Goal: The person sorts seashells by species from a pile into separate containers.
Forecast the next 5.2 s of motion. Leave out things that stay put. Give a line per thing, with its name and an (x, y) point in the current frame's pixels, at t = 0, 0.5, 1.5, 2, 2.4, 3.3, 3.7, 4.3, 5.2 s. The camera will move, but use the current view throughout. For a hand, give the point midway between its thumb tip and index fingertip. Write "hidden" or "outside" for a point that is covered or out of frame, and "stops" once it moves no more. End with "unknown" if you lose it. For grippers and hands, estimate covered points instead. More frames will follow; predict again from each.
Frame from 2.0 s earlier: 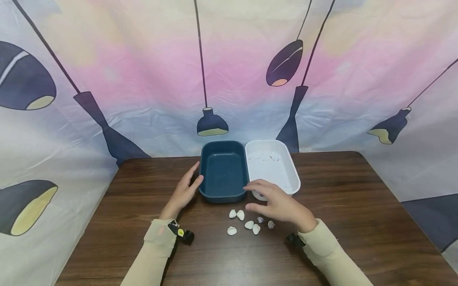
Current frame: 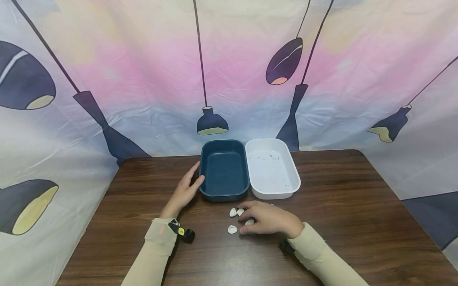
white seashell: (240, 212) (240, 212) (240, 212) (240, 212) (241, 212) (242, 213) (237, 193) (227, 170) (224, 170)
right hand: (233, 227) (233, 227) (235, 224) (235, 222) (236, 223) (233, 217) (229, 198) (218, 173) (213, 178)

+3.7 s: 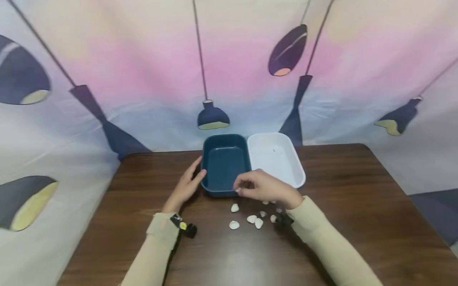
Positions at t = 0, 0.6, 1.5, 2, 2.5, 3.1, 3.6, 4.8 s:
white seashell: (238, 190) (229, 165) (225, 166) stops
white seashell: (252, 219) (252, 219) (252, 219) (252, 219) (252, 219) (250, 218) (249, 218) (240, 208)
right hand: (230, 195) (220, 169) (214, 175) (221, 199) (231, 215) (242, 224) (239, 223) (230, 213)

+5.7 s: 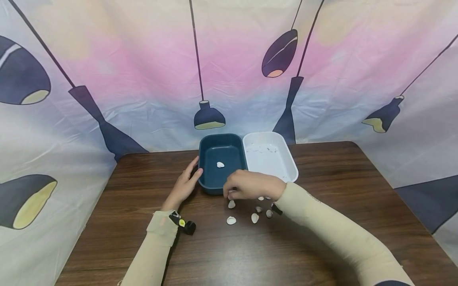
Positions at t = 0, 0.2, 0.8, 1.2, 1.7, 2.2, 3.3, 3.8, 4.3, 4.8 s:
white seashell: (233, 193) (232, 184) (233, 171) (231, 169) (229, 168) hidden hidden hidden (231, 165) (231, 165)
right hand: (222, 199) (221, 190) (222, 175) (222, 174) (220, 172) (221, 172) (217, 170) (215, 185) (216, 203) (217, 219)

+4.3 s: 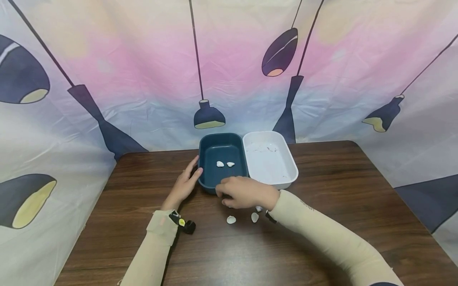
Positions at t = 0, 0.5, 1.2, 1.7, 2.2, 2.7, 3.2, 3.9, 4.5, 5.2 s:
white seashell: (231, 220) (230, 220) (228, 220) hidden hidden hidden (222, 185) (221, 175) stops
right hand: (216, 202) (217, 218) (223, 225) (220, 220) (215, 213) (214, 203) (213, 189) (211, 178) (210, 181) (208, 181)

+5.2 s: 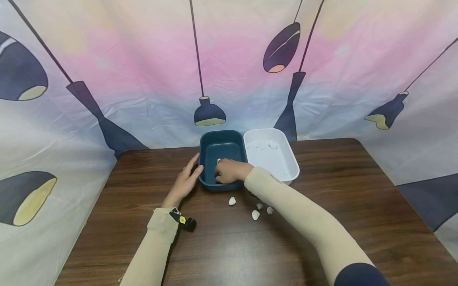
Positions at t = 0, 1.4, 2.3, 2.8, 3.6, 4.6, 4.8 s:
white seashell: (232, 201) (232, 201) (228, 194) (226, 189) (228, 169) stops
right hand: (209, 179) (220, 194) (224, 209) (217, 193) (220, 172) stops

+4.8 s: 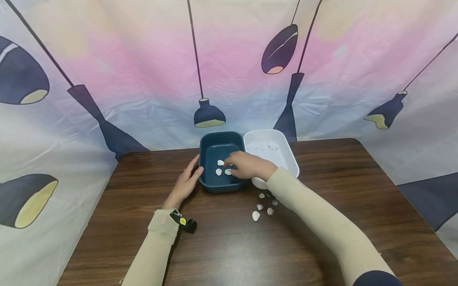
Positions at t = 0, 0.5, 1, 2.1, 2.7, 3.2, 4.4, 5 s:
white seashell: (255, 215) (255, 215) (255, 215) hidden hidden hidden (241, 195) (231, 177)
right hand: (222, 170) (232, 179) (235, 212) (246, 224) (241, 220) (241, 221) (235, 197) (223, 179)

